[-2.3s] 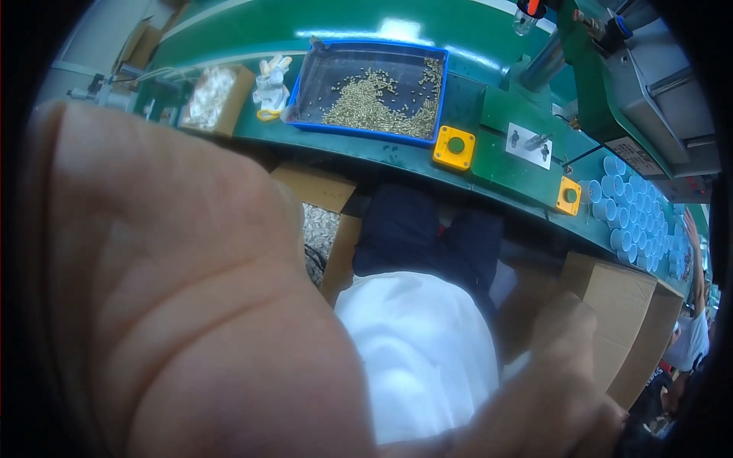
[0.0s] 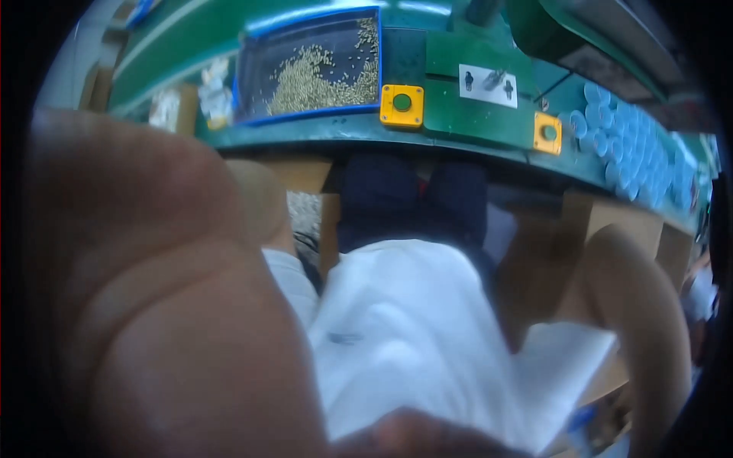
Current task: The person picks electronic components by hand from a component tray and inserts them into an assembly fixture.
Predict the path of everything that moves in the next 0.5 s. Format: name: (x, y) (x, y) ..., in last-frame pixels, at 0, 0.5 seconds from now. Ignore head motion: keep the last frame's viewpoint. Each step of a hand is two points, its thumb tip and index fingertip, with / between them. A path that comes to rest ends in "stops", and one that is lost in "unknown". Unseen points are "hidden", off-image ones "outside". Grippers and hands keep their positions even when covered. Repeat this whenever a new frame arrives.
left hand: (178, 225)/(99, 105) (195, 233)/(91, 129)

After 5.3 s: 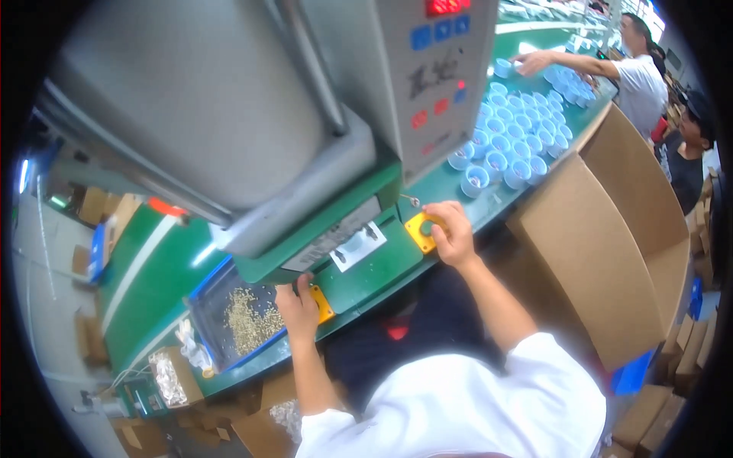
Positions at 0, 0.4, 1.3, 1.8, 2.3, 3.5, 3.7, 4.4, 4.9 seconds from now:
left hand: (299, 280)/(301, 280) (304, 247)/(298, 238) (332, 237)/(323, 232) (332, 236)/(323, 232) (293, 254)/(289, 245) (270, 323)/(267, 317) (271, 319)/(268, 313) (264, 318)/(259, 313) (264, 314)/(260, 309)

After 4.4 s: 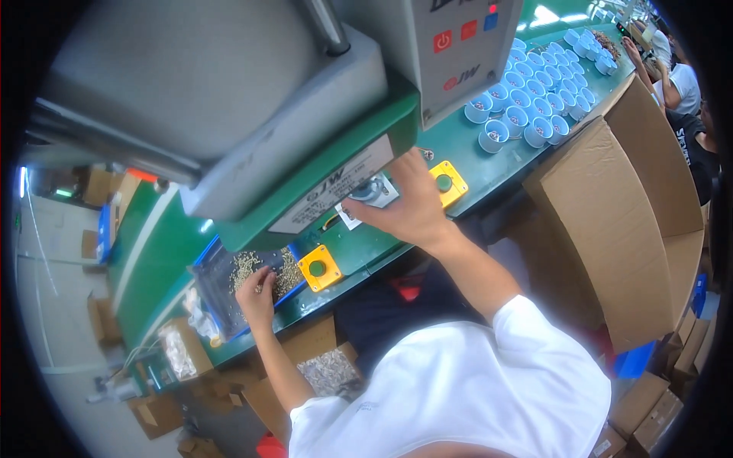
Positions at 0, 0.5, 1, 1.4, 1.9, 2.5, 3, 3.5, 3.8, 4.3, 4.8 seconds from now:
light blue plastic cup housing: hidden hidden (458, 133) (373, 196) (369, 203) (364, 200) stops
left hand: (271, 274)/(266, 269) (271, 271)/(267, 265) (272, 273)/(266, 270) (273, 274)/(267, 274) (273, 274)/(267, 274) (298, 272)/(293, 268) (319, 256)/(316, 256) (330, 239)/(328, 233) (332, 235)/(329, 230) (327, 182)/(317, 164) (335, 183)/(329, 170)
right hand: (355, 198)/(368, 145) (416, 54)/(421, 46) (448, 127)/(456, 99) (355, 210)/(365, 166) (346, 208)/(357, 170) (434, 188)/(438, 176) (456, 177)/(450, 171) (445, 176)/(442, 174) stops

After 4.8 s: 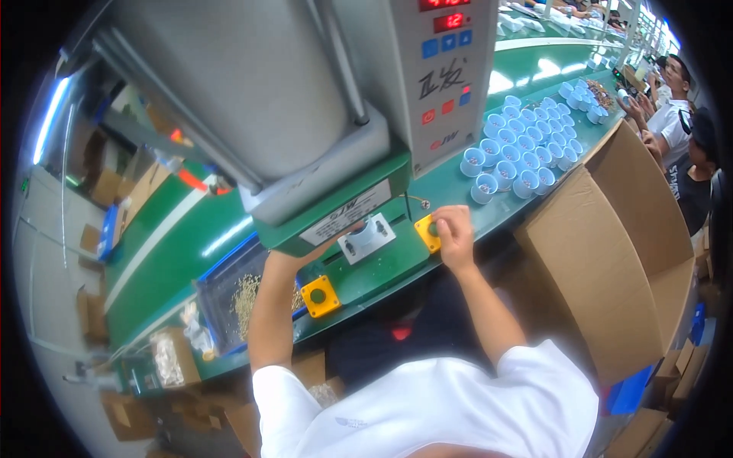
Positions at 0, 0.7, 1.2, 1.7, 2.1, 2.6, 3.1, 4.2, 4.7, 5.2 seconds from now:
light blue plastic cup housing: (363, 235) (363, 235) (363, 235) (363, 235) (364, 220) hidden hidden hidden hidden hidden
light blue plastic cup housing: (483, 188) (483, 188) (483, 188) (483, 188) (483, 188) (483, 188) (484, 187) (365, 230) (372, 237) (361, 233)
left hand: (343, 222)/(339, 210) (311, 294)/(306, 288) (287, 300)/(283, 299) (286, 291)/(283, 288) (278, 294)/(276, 292) (276, 297)/(273, 293) (274, 296)/(272, 294) (279, 296)/(276, 293) (280, 296)/(277, 293) (324, 301)/(321, 297)
right hand: (442, 219)/(439, 219) (434, 233)/(432, 230) (446, 224)/(443, 222) (433, 223)/(433, 200) (357, 236)/(371, 187) (420, 136)/(432, 114) (477, 197)/(487, 184) (357, 236)/(360, 194) (358, 242)/(365, 202) (452, 221)/(451, 217)

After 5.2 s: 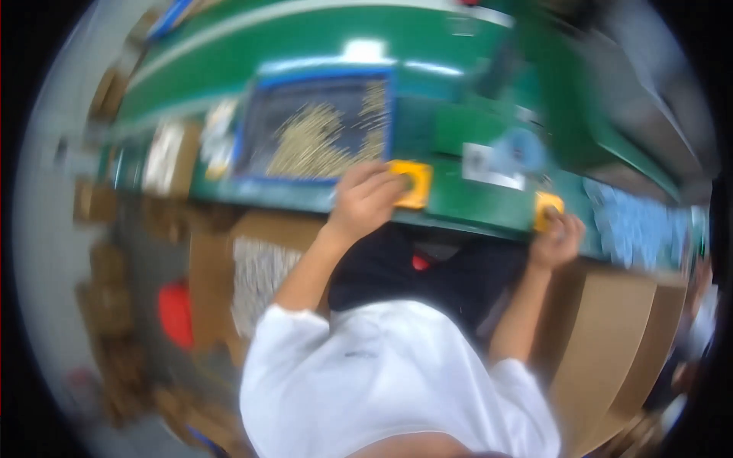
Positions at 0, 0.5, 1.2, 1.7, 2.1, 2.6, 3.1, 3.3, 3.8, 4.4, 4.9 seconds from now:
left hand: (398, 189)/(399, 184) (438, 170)/(429, 169) (445, 178)/(433, 174) (422, 173)/(421, 168) (497, 144)/(505, 129) (520, 154)/(522, 135) (512, 145)/(502, 134) (497, 140)/(488, 128) (468, 135)/(465, 121) (381, 170)/(380, 158) (331, 153)/(329, 147)
right hand: (558, 217)/(558, 213) (582, 189)/(585, 178) (583, 191)/(579, 180) (572, 206)/(569, 197) (558, 214)/(559, 201) (549, 210)/(553, 200) (549, 210)/(552, 199) (549, 211)/(553, 201) (546, 211)/(548, 202) (538, 215)/(538, 213) (541, 211)/(541, 204)

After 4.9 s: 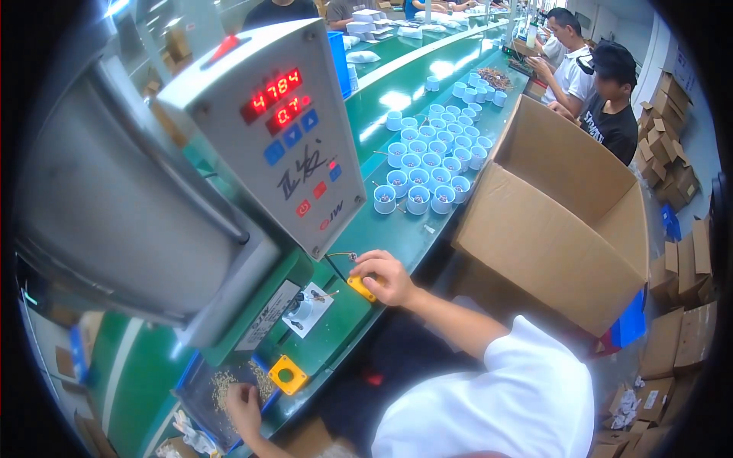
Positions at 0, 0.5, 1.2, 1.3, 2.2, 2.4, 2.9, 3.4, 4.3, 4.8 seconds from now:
light blue plastic cup housing: (299, 308) (299, 308) (346, 246) (353, 219) hidden hidden hidden hidden hidden hidden
light blue plastic cup housing: (385, 198) (385, 198) (385, 198) (385, 198) (385, 198) (395, 222) (361, 254) (312, 298) (303, 303) (306, 309)
left hand: (252, 392)/(247, 390) (246, 385)/(243, 386) (247, 389)/(243, 391) (247, 389)/(244, 390) (247, 384)/(245, 386) (247, 387)/(245, 389) (245, 379)/(243, 380) (237, 385)/(237, 386) (239, 387)/(238, 390) (286, 378)/(285, 379)
right hand: (367, 278)/(362, 274) (345, 291)/(336, 268) (322, 261)/(326, 216) (329, 236)/(339, 193) (385, 222)/(383, 200) (394, 230)/(393, 209) (350, 182)/(353, 162) (306, 323)/(305, 275) (294, 321)/(291, 280) (371, 282)/(366, 274)

